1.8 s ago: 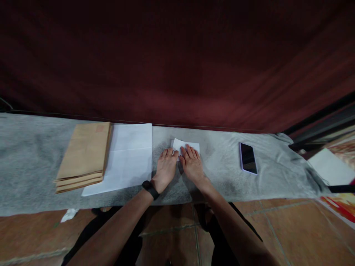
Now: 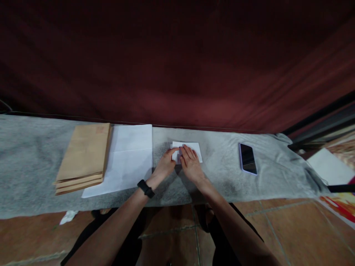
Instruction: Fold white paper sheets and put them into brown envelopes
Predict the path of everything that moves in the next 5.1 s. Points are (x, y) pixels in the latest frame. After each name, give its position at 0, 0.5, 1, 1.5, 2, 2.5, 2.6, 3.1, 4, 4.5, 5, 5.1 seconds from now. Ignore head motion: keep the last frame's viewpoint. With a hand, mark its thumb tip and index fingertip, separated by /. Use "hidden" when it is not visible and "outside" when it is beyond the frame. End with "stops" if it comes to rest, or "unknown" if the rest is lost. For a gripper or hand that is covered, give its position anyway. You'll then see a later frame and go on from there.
left hand: (172, 162)/(180, 149) (174, 159)/(176, 146) (173, 158)/(176, 149) (172, 158)/(175, 149) (171, 159)/(174, 149) (170, 157)/(174, 146) (174, 157)/(178, 147) (187, 167)/(182, 153) (180, 167)/(173, 153) (181, 166)/(182, 153) stops
right hand: (182, 157)/(182, 148) (180, 159)/(180, 150) (187, 158)/(188, 148) (196, 158)/(198, 148) (194, 159)/(194, 149) (183, 165)/(181, 155) (183, 165)/(181, 155) (188, 164)/(187, 154) (193, 162)/(197, 152) (184, 162)/(183, 153) (184, 165)/(185, 154) (184, 165)/(186, 154)

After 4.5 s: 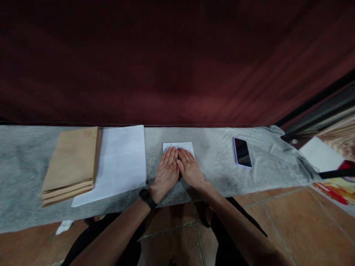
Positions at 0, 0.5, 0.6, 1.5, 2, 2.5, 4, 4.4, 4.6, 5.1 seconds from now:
left hand: (176, 165)/(177, 152) (176, 167)/(177, 154) (177, 166)/(176, 154) (173, 162)/(168, 150) (177, 159)/(175, 147) (176, 156)/(175, 145) (173, 158)/(168, 146) (172, 158)/(167, 147) (170, 158)/(166, 146) (183, 170)/(183, 156)
right hand: (178, 162)/(178, 152) (178, 164)/(180, 153) (179, 164)/(180, 153) (186, 163)/(189, 151) (182, 157)/(184, 148) (177, 156)/(178, 147) (194, 157)/(195, 146) (177, 166)/(178, 154) (181, 166)/(183, 153) (183, 166)/(184, 154)

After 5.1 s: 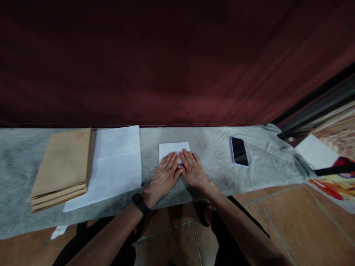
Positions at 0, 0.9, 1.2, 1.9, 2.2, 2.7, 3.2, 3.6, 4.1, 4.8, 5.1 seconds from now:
left hand: (180, 170)/(179, 157) (174, 175)/(173, 159) (173, 175)/(175, 160) (172, 167)/(168, 155) (182, 164)/(180, 151) (175, 157)/(172, 146) (170, 157)/(164, 145) (173, 159)/(165, 146) (169, 158)/(162, 146) (180, 172)/(181, 158) (180, 173)/(180, 159)
right hand: (180, 167)/(181, 154) (187, 166)/(190, 153) (181, 169)/(181, 155) unknown

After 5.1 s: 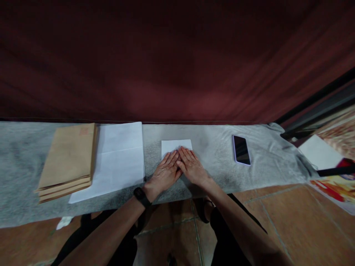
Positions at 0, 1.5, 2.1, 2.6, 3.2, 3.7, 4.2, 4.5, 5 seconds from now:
left hand: (181, 170)/(182, 156) (168, 161)/(169, 152) (164, 162)/(170, 156) (164, 147)/(163, 147) (164, 152)/(165, 141) (180, 162)/(175, 149) (176, 163)/(170, 149) (172, 162)/(167, 148) (167, 161)/(165, 148)
right hand: (178, 163)/(178, 150) (191, 153)/(192, 144) (180, 163)/(179, 150) (191, 146)/(190, 148) (187, 154)/(188, 143) (178, 164)/(175, 151) (182, 161)/(182, 150) (185, 160)/(186, 149) (192, 158)/(193, 148)

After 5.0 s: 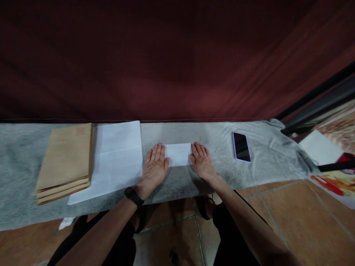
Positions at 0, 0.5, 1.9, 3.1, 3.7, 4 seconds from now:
left hand: (166, 160)/(164, 147) (173, 167)/(175, 152) (166, 165)/(164, 151) (173, 159)/(175, 147) (173, 157)/(170, 145) (170, 157)/(165, 144)
right hand: (191, 156)/(192, 146) (176, 166)/(175, 153) (186, 164)/(190, 150) (175, 159)/(175, 149) (179, 156)/(180, 145) (183, 155)/(187, 144)

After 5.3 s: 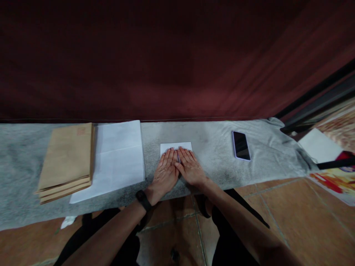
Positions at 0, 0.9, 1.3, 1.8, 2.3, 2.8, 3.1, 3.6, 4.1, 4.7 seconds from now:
left hand: (175, 167)/(176, 152) (167, 161)/(164, 148) (172, 159)/(169, 146) (175, 160)/(175, 147) unknown
right hand: (176, 165)/(177, 152) (191, 155)/(193, 145) (186, 154)/(188, 142) (178, 157)/(177, 147) (181, 155)/(182, 144) (184, 154)/(187, 143) (186, 154)/(188, 144) (191, 153)/(193, 143) (189, 153)/(190, 142) (178, 166)/(178, 153)

